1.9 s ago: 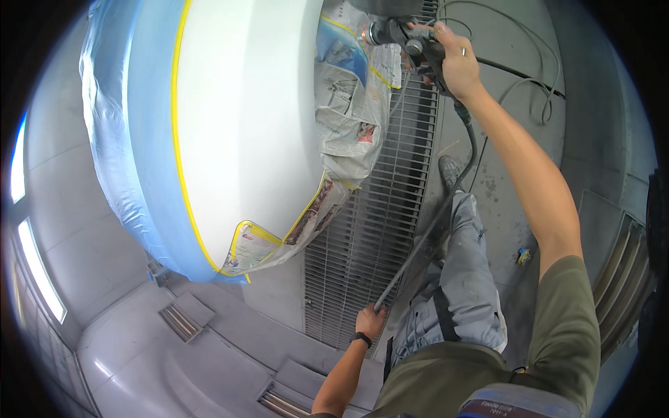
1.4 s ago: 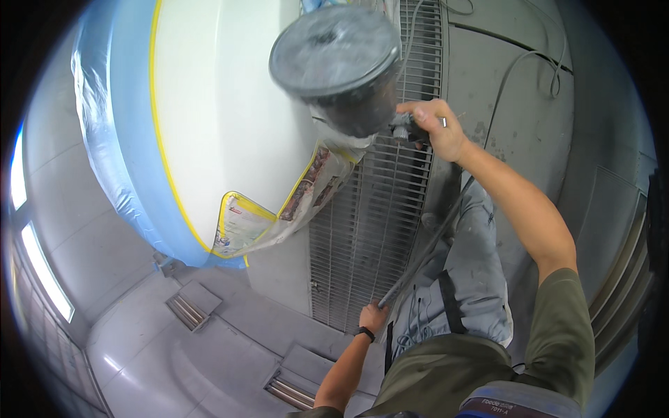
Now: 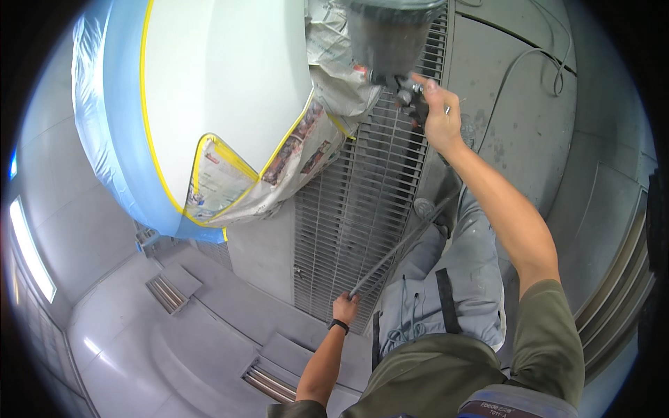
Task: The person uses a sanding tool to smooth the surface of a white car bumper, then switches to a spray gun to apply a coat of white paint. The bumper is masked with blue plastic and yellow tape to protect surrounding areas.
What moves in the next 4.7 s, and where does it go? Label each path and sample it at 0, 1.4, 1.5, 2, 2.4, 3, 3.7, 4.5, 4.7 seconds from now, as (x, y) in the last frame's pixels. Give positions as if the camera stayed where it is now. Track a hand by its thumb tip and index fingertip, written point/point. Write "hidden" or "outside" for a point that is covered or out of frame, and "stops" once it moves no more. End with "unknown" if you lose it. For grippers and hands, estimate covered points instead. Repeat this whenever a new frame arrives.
spray gun with gray paint cup: (395, 69) (297, 181) (302, 185) outside (354, 131) (416, 2) (568, 402) outside outside
long gray air hose: (402, 243) (406, 251) (406, 252) (404, 225) (392, 249) (405, 192) (417, 271) (373, 351) (369, 360)
left hand: (357, 295)/(352, 297) (376, 285)/(371, 287) (377, 286)/(372, 288) (375, 279)/(369, 283) (363, 295)/(355, 294) (362, 270)/(350, 269) (352, 247)/(350, 238) (328, 297)/(327, 283) (330, 306)/(330, 292)
right hand: (426, 81)/(401, 85) (338, 195)/(320, 162) (342, 198)/(324, 166) (385, 28)/(365, 10) (386, 129)/(375, 142) (448, 16)/(421, 25) (527, 417)/(547, 384) outside outside

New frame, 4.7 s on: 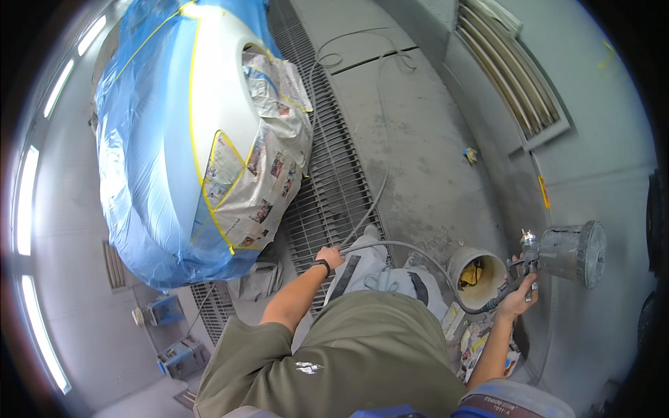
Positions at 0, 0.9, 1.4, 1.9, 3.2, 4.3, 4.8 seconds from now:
spray gun with gray paint cup: (546, 254) (506, 282) (480, 252) (480, 256) hidden hidden hidden
long gray air hose: (397, 243) (416, 296) (370, 269) (367, 256) (329, 18) hidden hidden
left hand: (344, 258)/(339, 251) (314, 288)/(312, 289) (303, 374)/(298, 373) (305, 356)/(300, 356) (330, 166)/(330, 173) (307, 11)/(307, 15) outside
right hand: (534, 273)/(529, 259) (494, 296)/(500, 293) (477, 266)/(479, 262) (470, 279)/(483, 275) (433, 82)/(440, 88) outside outside

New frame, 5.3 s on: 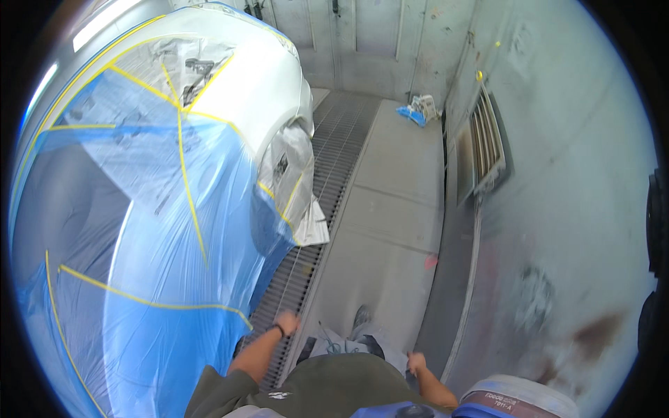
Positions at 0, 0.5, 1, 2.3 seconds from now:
gray metal booth door: (467, 65) (467, 65) (467, 65) (497, 59)
left hand: (299, 322)/(295, 326) (330, 256)/(325, 260) (349, 99)/(348, 104) (403, 93)/(402, 95)
right hand: (404, 361)/(407, 361) (436, 207)/(439, 217) (431, 170)/(433, 176) (487, 47)/(489, 53)

